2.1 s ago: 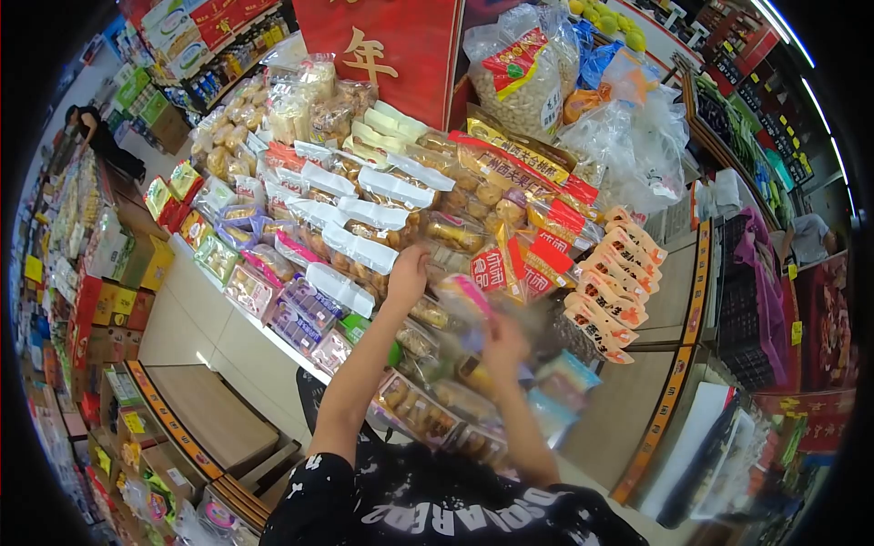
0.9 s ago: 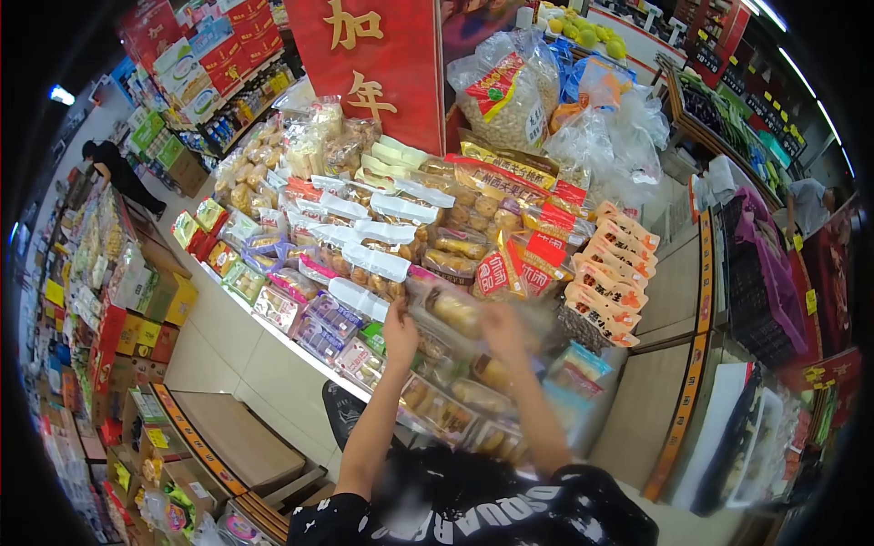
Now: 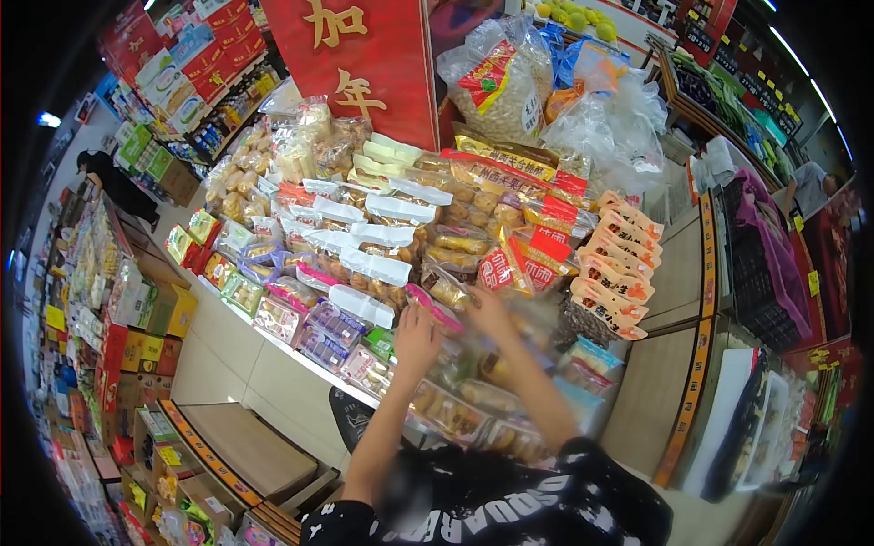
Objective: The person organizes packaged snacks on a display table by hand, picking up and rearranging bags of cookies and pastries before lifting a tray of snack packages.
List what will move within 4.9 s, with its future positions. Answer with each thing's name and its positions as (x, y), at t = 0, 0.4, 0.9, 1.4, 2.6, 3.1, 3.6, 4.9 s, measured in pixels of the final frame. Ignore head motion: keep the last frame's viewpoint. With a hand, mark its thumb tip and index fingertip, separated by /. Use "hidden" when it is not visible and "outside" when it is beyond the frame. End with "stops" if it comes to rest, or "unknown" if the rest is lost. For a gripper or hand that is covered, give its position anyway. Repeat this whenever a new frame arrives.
pink-topped pastry bag: (434, 311) (437, 311) (437, 311) hidden (425, 345) (448, 312) stops
clear pack of long pale pastry: hidden hidden (447, 345) (467, 312) (444, 315) (498, 343) hidden hidden
clear bag of golden pastries: hidden hidden hidden hidden hidden (529, 393) (529, 393) (516, 353)
left hand: (439, 330)/(433, 313) (447, 349)/(436, 326) (441, 358)/(432, 335) (425, 340)/(416, 313) (443, 360)/(442, 337) (445, 319)/(441, 303) (456, 325)/(450, 304) (483, 376)/(481, 371)
right hand: (467, 304)/(469, 290) (462, 338)/(466, 327) (465, 346)/(470, 329) (504, 332)/(506, 322) (472, 319)/(468, 309) (527, 369)/(529, 356) (453, 356)/(451, 340) (527, 368)/(534, 357)

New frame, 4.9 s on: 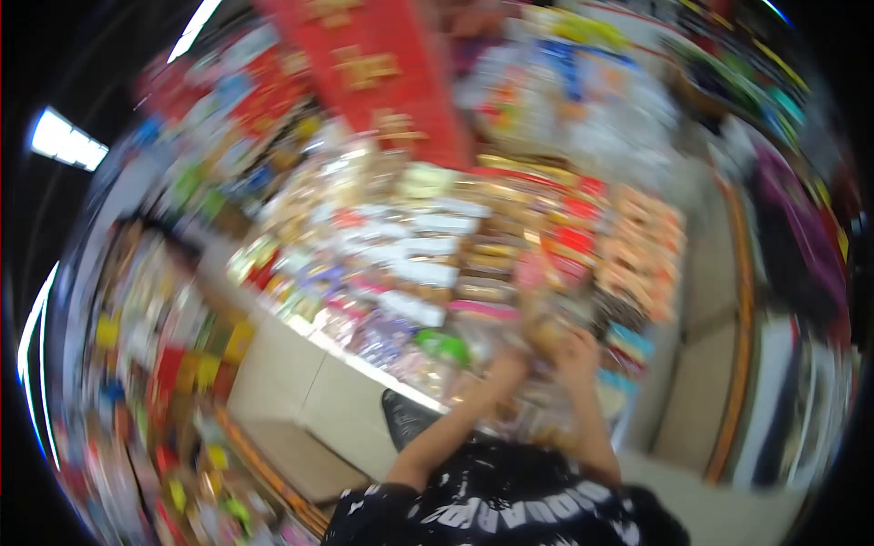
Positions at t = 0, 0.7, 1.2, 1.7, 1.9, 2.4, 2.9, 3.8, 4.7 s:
purple-edged pastry bag: hidden hidden (539, 366) (532, 388) (545, 389) (552, 378) stops
clear pack of golden cakes with dark end: (561, 325) (561, 325) (561, 325) (561, 325) (551, 339) (556, 307) (563, 315) stops
clear bag of golden pastries: (549, 334) (566, 345) (577, 352) (530, 359) (533, 359) (533, 359) (540, 340) (558, 364) (555, 343)
left hand: (524, 366)/(522, 362) (512, 360)/(513, 356) (518, 363)/(521, 350) (520, 387)/(522, 376) (527, 378)/(529, 363) (545, 326)/(551, 308) (540, 332)/(543, 316) (536, 369)/(538, 358) (463, 338)/(474, 330)
right hand: (559, 346)/(564, 336) (534, 390)/(536, 380) (588, 375)/(595, 359) (542, 372)/(542, 361) (565, 345)/(568, 333) (604, 346)/(607, 338) (566, 356)/(568, 344) (617, 400)/(621, 387) (507, 320)/(504, 307)

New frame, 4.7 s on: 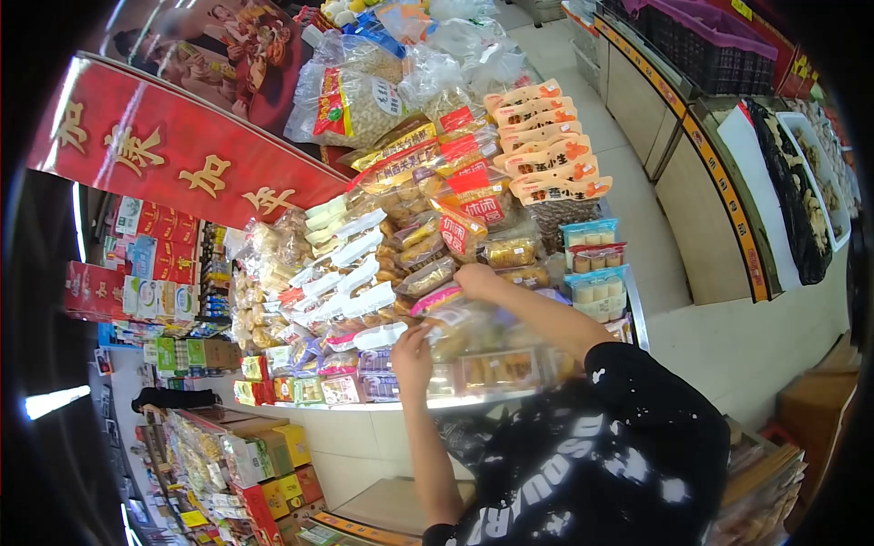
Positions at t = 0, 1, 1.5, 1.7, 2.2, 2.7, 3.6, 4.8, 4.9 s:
pink-topped pastry bag: (437, 299) (464, 337) (464, 337) (464, 337) (464, 337) (474, 341) (440, 318) stops
clear pack of cream roll cake with brown end: (427, 277) (428, 284) (436, 304) stops
clear pack of yellow cake with brown trim: (419, 253) (420, 257) (452, 266) (460, 283) (453, 307) (444, 294) (430, 273) stops
left hand: (427, 340)/(430, 327) (461, 305)/(461, 286) (414, 276)/(413, 271) (408, 273)/(406, 271) (427, 280)/(415, 262) (442, 294)/(420, 279) (478, 460)/(465, 462) (407, 429)/(412, 427) (388, 412)/(399, 410)
right hand: (463, 292)/(453, 282) (434, 251)/(431, 247) (471, 280)/(468, 276) (483, 294)/(477, 290) (447, 309)/(441, 300) (475, 348)/(471, 319) (455, 321)/(453, 278) (548, 324)/(548, 312) (559, 337)/(562, 324)

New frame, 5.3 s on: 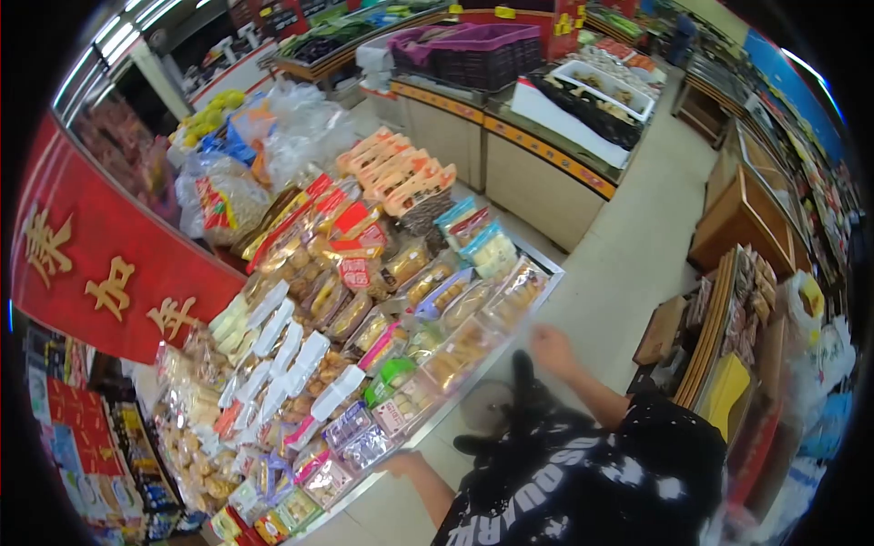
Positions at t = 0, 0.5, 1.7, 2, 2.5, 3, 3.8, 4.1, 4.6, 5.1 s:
left hand: (371, 447)/(383, 440) (371, 422)/(382, 417) (371, 465)/(387, 452) (371, 465)/(386, 452) (372, 451)/(385, 447) (374, 442)/(383, 444) (382, 443)/(386, 455) (387, 448)/(387, 465) (378, 450)/(384, 450) (372, 468)/(376, 454)
right hand: (536, 334)/(536, 324) (530, 284)/(530, 279) (543, 281)/(534, 291) (540, 280)/(534, 291) (539, 278)/(535, 293) (537, 282)/(544, 291) (540, 277)/(532, 293) (538, 279)/(538, 299) stops

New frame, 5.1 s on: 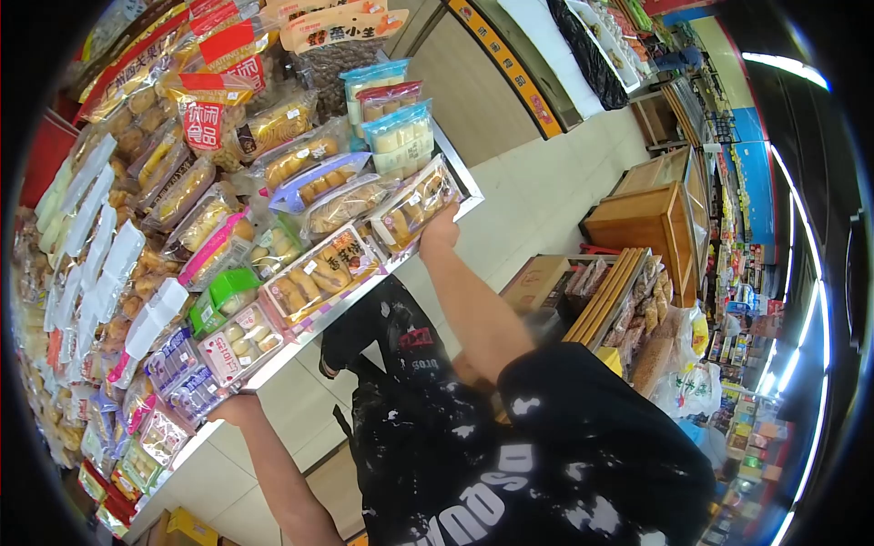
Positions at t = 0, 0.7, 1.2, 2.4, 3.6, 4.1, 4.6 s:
large metal tray of snack packages: (142, 231) (139, 232) (142, 239) (143, 285) (121, 278) (128, 253) (142, 236)
left hand: (208, 405)/(211, 382) (205, 402)/(214, 377) (210, 398)/(221, 382) (212, 414)/(234, 406) (93, 381)/(83, 361) unknown
right hand: (457, 200)/(439, 222) (457, 199)/(439, 225) (425, 211)/(445, 209) (431, 190)/(424, 187) (370, 264)/(378, 259) (366, 261)/(379, 257) (368, 256)/(381, 254)

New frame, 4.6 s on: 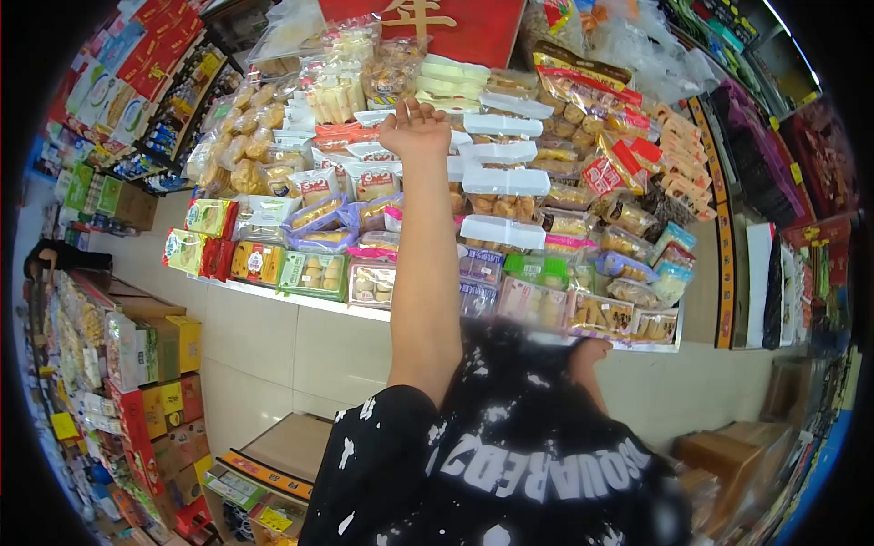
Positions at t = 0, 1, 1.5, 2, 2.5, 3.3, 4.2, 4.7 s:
purple-edged pastry bag: (627, 269) (627, 269) (632, 269) (651, 319) (625, 290) (617, 293) stops
left hand: (391, 117)/(400, 105) (598, 267)/(596, 268) (633, 268)/(629, 257) (658, 306)/(662, 301) (633, 286)/(630, 275) (627, 268)/(625, 260) (620, 257)/(624, 251) (615, 277)/(617, 270)
right hand: (597, 333)/(601, 338) (616, 341)/(608, 342) (624, 346)/(613, 345) (618, 346)/(609, 345) (618, 346)/(612, 347) (621, 350)/(617, 348) (682, 286)/(666, 281) (643, 219)/(663, 214)

